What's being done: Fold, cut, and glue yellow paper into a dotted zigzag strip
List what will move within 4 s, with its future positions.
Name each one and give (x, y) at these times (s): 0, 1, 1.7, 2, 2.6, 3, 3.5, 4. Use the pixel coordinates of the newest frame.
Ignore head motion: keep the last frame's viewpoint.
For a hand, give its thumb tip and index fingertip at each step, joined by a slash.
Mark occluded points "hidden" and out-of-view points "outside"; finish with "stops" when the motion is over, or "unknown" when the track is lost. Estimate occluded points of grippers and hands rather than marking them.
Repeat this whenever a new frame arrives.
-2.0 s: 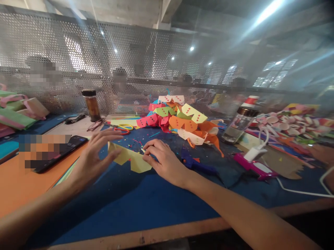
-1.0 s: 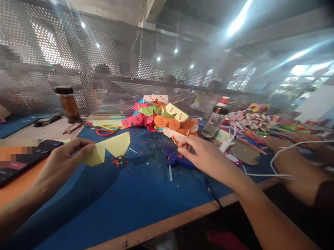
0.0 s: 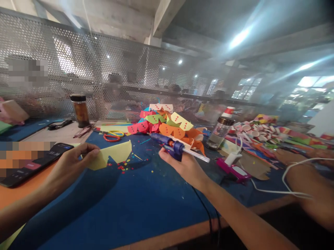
yellow zigzag paper strip: (111, 154) (108, 158) (109, 158) (108, 158) (108, 159) (108, 158) (108, 158) (102, 151)
blue hot glue gun: (171, 146) (138, 163) (138, 165) (137, 165) (137, 165) (137, 165) (137, 165) (144, 155)
left hand: (101, 151)/(99, 154) (97, 152)/(98, 156) (98, 152)/(98, 156) (98, 152)/(98, 156) (98, 152)/(98, 157) (98, 152)/(98, 156) (97, 152)/(97, 156) (92, 147)/(91, 151)
right hand: (161, 153)/(161, 155) (134, 168)/(145, 173) (135, 170)/(144, 174) (136, 172)/(144, 174) (135, 172)/(144, 174) (137, 172)/(145, 174) (137, 172)/(144, 175) (136, 164)/(144, 171)

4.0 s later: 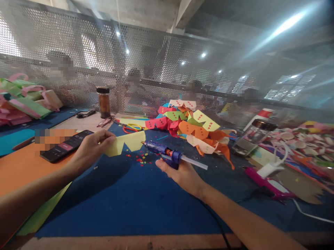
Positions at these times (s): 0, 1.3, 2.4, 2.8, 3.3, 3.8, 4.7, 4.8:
yellow zigzag paper strip: (124, 142) (116, 132) (128, 149) stops
blue hot glue gun: (167, 153) (153, 153) (163, 155) (163, 155) (161, 157) stops
left hand: (117, 138)/(115, 141) (110, 130)/(108, 134) (120, 141)/(119, 145) stops
right hand: (158, 161)/(165, 168) (149, 164)/(153, 167) (155, 162)/(161, 169) (154, 161)/(161, 167) (154, 163)/(162, 170) stops

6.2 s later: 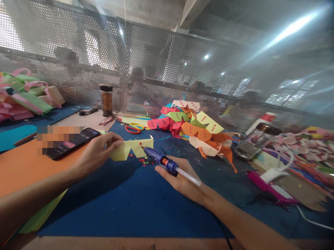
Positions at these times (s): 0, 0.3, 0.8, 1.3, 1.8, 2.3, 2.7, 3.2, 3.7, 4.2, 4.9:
yellow zigzag paper strip: (131, 147) (131, 147) (130, 146) (123, 135) (121, 132) (122, 136) (121, 136) (121, 136) (122, 137) (128, 143) (129, 147)
blue hot glue gun: (163, 160) (164, 161) (166, 159) (173, 147) (168, 148) (164, 152) (162, 153) (161, 153) (167, 151) (167, 157) (164, 168)
tiny red paper square: (140, 144) (140, 144) (140, 142) (130, 129) (128, 128) (129, 132) (128, 131) (129, 131) (130, 132) (135, 139) (138, 144)
left hand: (123, 140)/(122, 145) (123, 140)/(122, 145) (122, 140)/(122, 144) (116, 132)/(114, 134) (117, 129)/(112, 133) (117, 132)/(112, 135) (116, 131)/(111, 135) (117, 132)/(112, 135) (117, 133)/(112, 136) (120, 138)/(117, 141) (122, 139)/(119, 143)
right hand: (157, 167)/(169, 175) (158, 166)/(168, 174) (158, 165)/(169, 173) (164, 155)/(169, 168) (162, 155)/(166, 159) (159, 157)/(162, 164) (158, 159)/(160, 164) (157, 159)/(160, 163) (160, 158)/(163, 164) (161, 161)/(169, 168) (163, 168)/(164, 170)

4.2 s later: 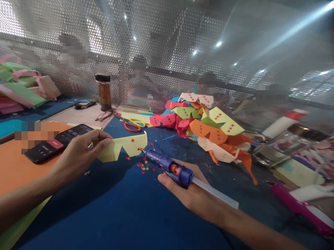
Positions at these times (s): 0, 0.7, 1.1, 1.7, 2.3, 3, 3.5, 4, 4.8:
yellow zigzag paper strip: (123, 146) (124, 151) (125, 155) stops
blue hot glue gun: (172, 168) (166, 181) (166, 187) (164, 191) (163, 192) (162, 191) (164, 188) (163, 189) (161, 190)
tiny red paper square: (133, 140) (135, 147) (137, 151) (137, 155) stops
tiny red paper square: (139, 149) (137, 153) (137, 158) (138, 161) (138, 160) stops
left hand: (112, 139)/(110, 143) (115, 142)/(113, 145) (116, 145)/(115, 149) (117, 147)/(116, 151) (118, 148)/(117, 152) (117, 146)/(116, 150) stops
right hand: (162, 174)/(173, 184) (166, 182)/(166, 184) (167, 184)/(170, 185) (171, 182)/(171, 184) (178, 181)/(171, 183) (171, 181)/(169, 183) (169, 182)/(171, 182) (167, 183)/(169, 182) (169, 183)/(169, 183)

